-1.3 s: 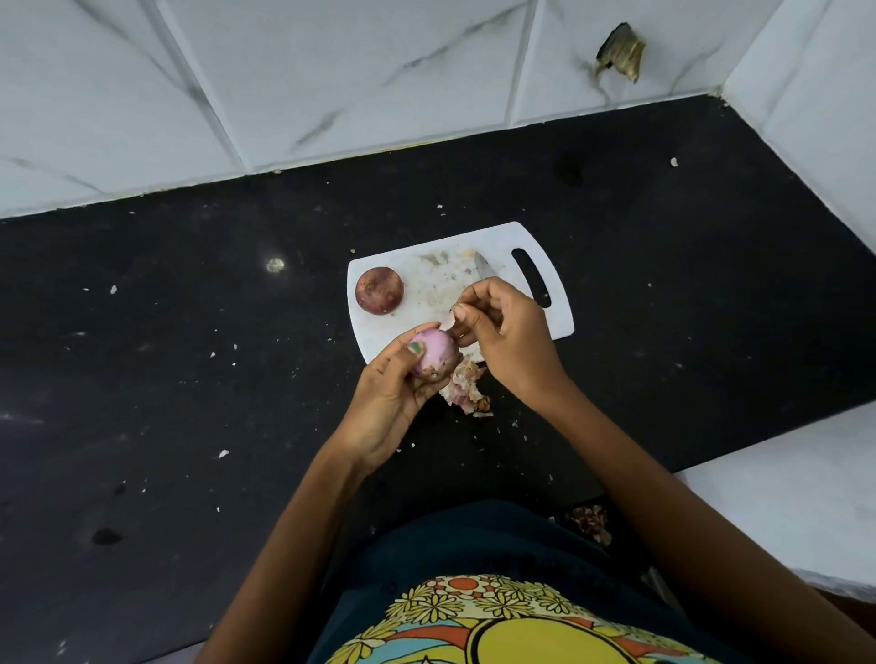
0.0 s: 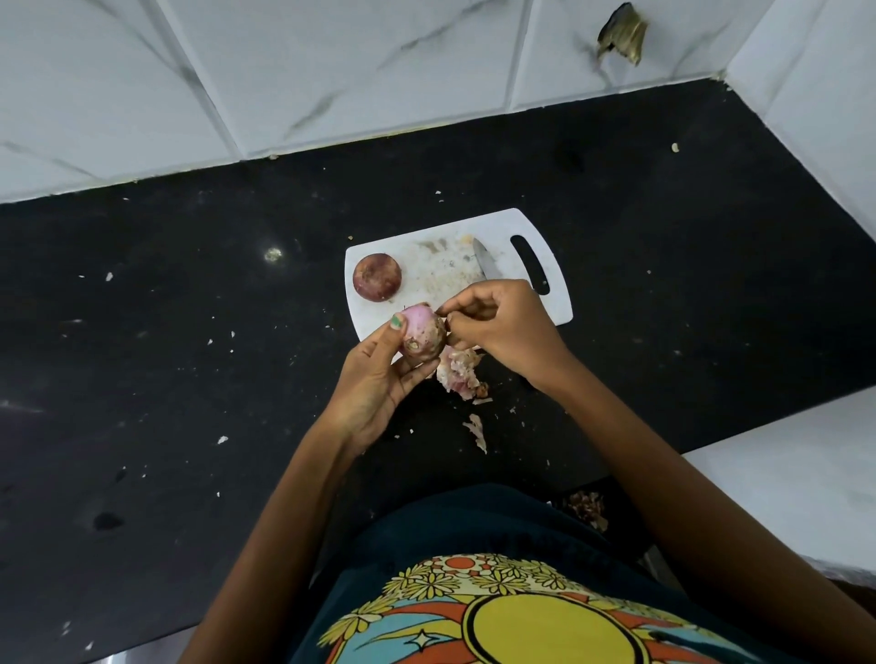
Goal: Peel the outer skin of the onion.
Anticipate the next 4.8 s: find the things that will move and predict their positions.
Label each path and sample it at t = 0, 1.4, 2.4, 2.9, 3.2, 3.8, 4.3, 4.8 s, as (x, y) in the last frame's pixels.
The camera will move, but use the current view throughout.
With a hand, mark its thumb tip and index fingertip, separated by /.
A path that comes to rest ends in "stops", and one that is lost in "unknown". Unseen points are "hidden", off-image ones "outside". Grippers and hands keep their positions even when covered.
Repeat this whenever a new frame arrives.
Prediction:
partly peeled pink onion: (422, 333) (422, 219) (411, 220) (406, 224) (405, 225) (406, 233) (406, 233) (397, 228)
left hand: (405, 317)/(430, 316) (402, 220)/(429, 208) (407, 199)/(419, 184) (371, 206)/(420, 202) (373, 209)/(414, 209) (386, 222)/(409, 214) (379, 220)/(404, 223) (379, 201)/(397, 212)
right hand: (447, 318)/(441, 313) (419, 238)/(430, 203) (424, 224)/(432, 203) (462, 216)/(460, 211) (471, 238)/(452, 232) (441, 238)/(434, 217) (457, 205)/(464, 212) (449, 214)/(456, 218)

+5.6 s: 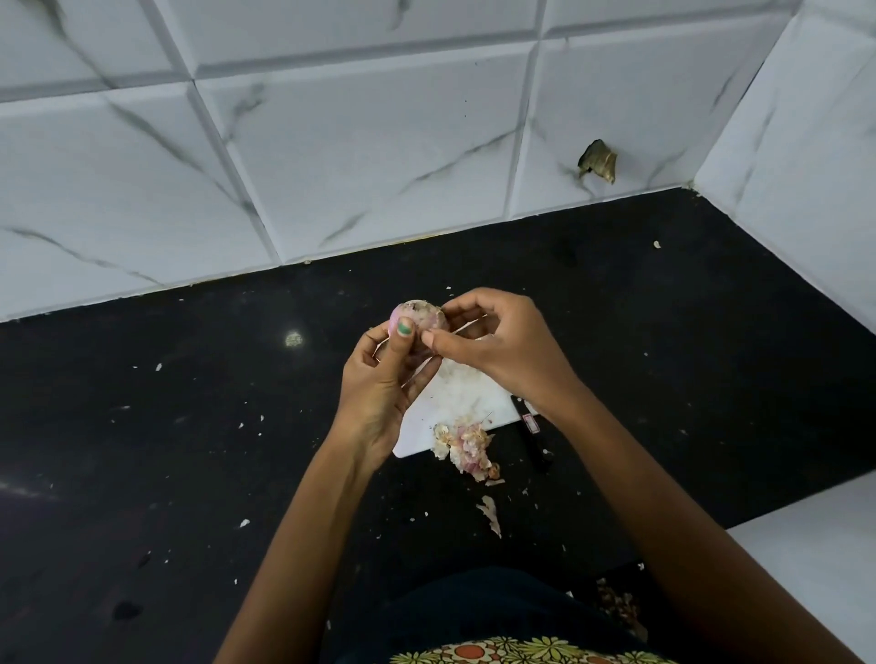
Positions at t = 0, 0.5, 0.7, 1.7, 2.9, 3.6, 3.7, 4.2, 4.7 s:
partly peeled pink onion: (418, 326) (414, 334) (415, 340) (421, 345) (419, 346) (420, 347) (417, 345) stops
left hand: (404, 319)/(416, 317) (410, 330)/(420, 324) (410, 334)/(423, 328) (407, 331)/(425, 327) (395, 329)/(430, 335) (396, 326)/(434, 335) (392, 323)/(434, 334) stops
right hand: (424, 336)/(437, 317) (426, 338)/(433, 326) (436, 341)/(437, 331) (450, 330)/(448, 333) (464, 360)/(460, 355) (452, 344)/(445, 331) (439, 346)/(439, 329) (445, 334)/(439, 326) (445, 332)/(441, 327)

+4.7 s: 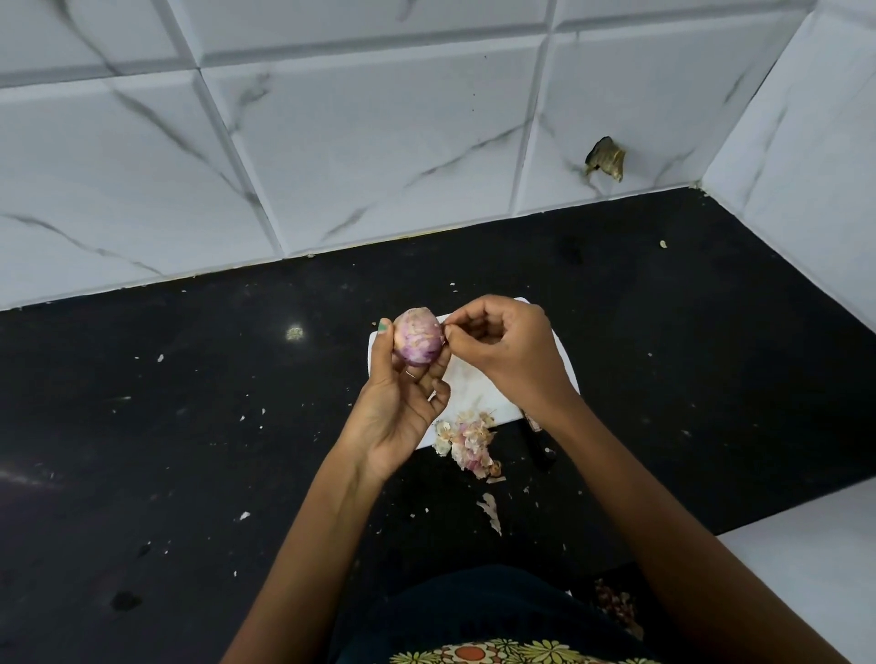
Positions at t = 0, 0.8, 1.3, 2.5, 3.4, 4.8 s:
partly peeled pink onion: (418, 335) (415, 334) (422, 334) (411, 334) (428, 354) (424, 365)
left hand: (392, 318)/(440, 334) (393, 314)/(442, 325) (409, 321)/(434, 327) (386, 317)/(430, 326) (415, 328)/(441, 309) (400, 325)/(438, 344)
right hand: (449, 328)/(445, 323) (474, 352)/(473, 349) (434, 337)/(442, 317) (465, 328)/(474, 331) (458, 327)/(450, 328) (430, 370)/(441, 348)

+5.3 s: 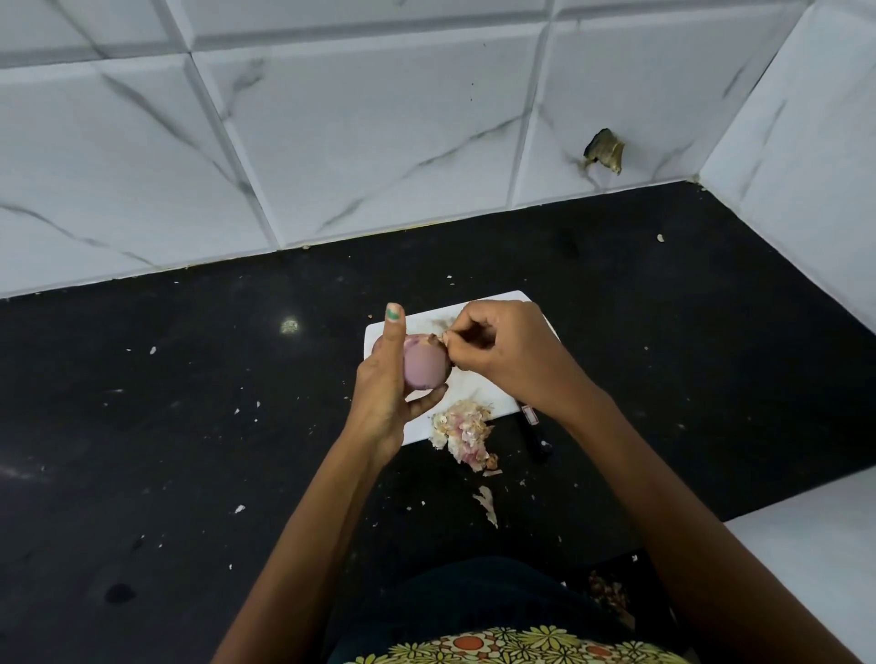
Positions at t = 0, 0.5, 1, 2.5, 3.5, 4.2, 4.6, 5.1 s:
partly peeled pink onion: (426, 361) (425, 360) (420, 365) (412, 359) (420, 374) (427, 384) (430, 396) (429, 403)
left hand: (395, 305)/(433, 336) (397, 305)/(427, 334) (398, 309)/(438, 338) (383, 312)/(426, 342) (405, 314)/(444, 375) (427, 335)/(433, 388) (437, 351)/(438, 400) (433, 357)/(434, 407)
right hand: (447, 337)/(449, 346) (462, 327)/(451, 328) (435, 368)/(431, 341) (435, 339)/(436, 339) (428, 366)/(421, 349) (435, 385)/(435, 364) (445, 381)/(447, 379) (439, 390)/(443, 383)

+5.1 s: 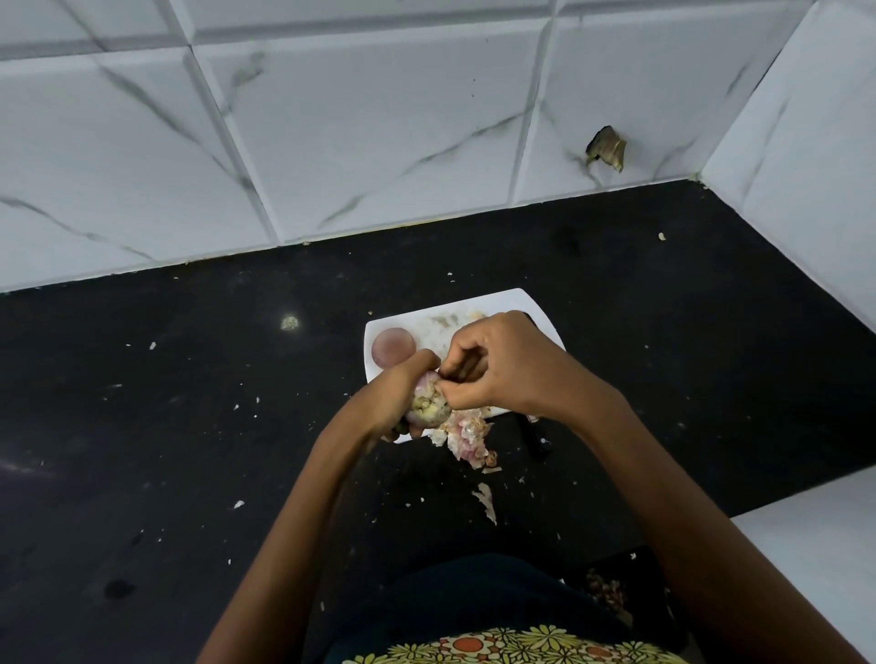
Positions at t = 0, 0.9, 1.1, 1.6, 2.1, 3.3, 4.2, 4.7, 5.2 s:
partly peeled pink onion: (428, 400) (424, 412) (424, 410) (425, 404) (427, 391) (431, 374) (411, 362) (417, 375) (421, 393)
left hand: (433, 353)/(434, 404) (434, 360)/(434, 425) (434, 361)/(434, 427) (433, 352)/(435, 407) (433, 343)/(438, 398) (435, 328)/(443, 369) (393, 308)/(429, 360) (405, 324)/(447, 377) (423, 339)/(437, 399)
right hand: (439, 387)/(443, 379) (436, 392)/(438, 388) (439, 387)/(437, 386) (440, 394)/(437, 380) (456, 370)/(447, 368) (452, 337)/(450, 339) (432, 364)/(426, 345) (440, 359)/(436, 355) (440, 373)/(435, 366)

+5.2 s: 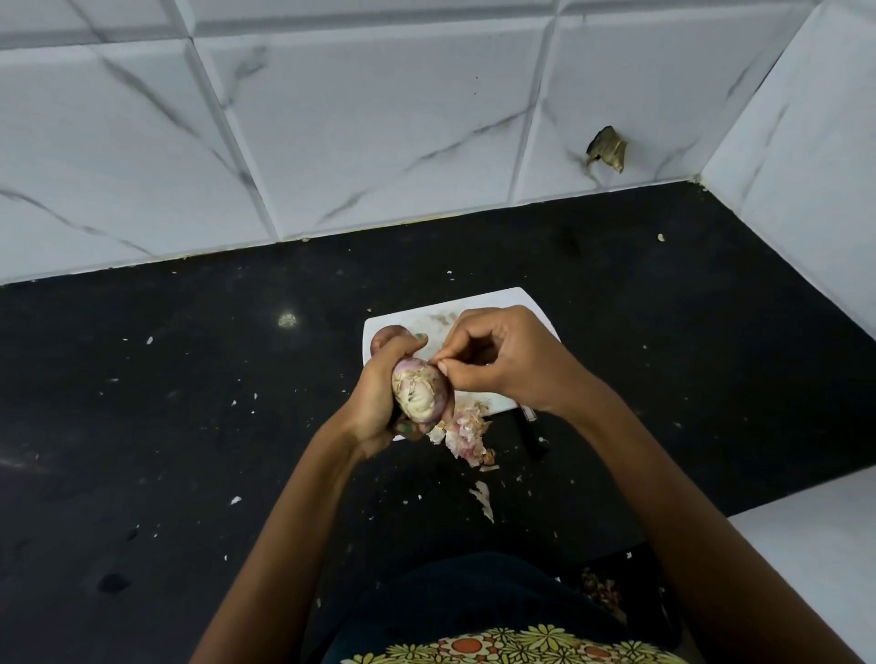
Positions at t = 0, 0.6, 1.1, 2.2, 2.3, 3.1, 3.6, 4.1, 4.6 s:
partly peeled pink onion: (420, 390) (419, 390) (417, 391) (428, 377) (429, 363) (436, 316) (435, 316) (429, 319) (428, 327)
left hand: (423, 336)/(436, 396) (430, 334)/(435, 398) (427, 338)/(432, 392) (401, 302)/(450, 378) (391, 295)/(456, 378) (444, 338)/(448, 299) (444, 336)/(446, 296) (437, 323)/(447, 323) (428, 321)/(444, 347)
right hand: (440, 370)/(435, 363) (435, 383)/(441, 369) (430, 391)/(437, 371) (413, 415)/(416, 350) (416, 397)/(425, 340) (447, 338)/(445, 290) (457, 325)/(455, 298) (460, 321)/(456, 301) (447, 326)/(448, 318)

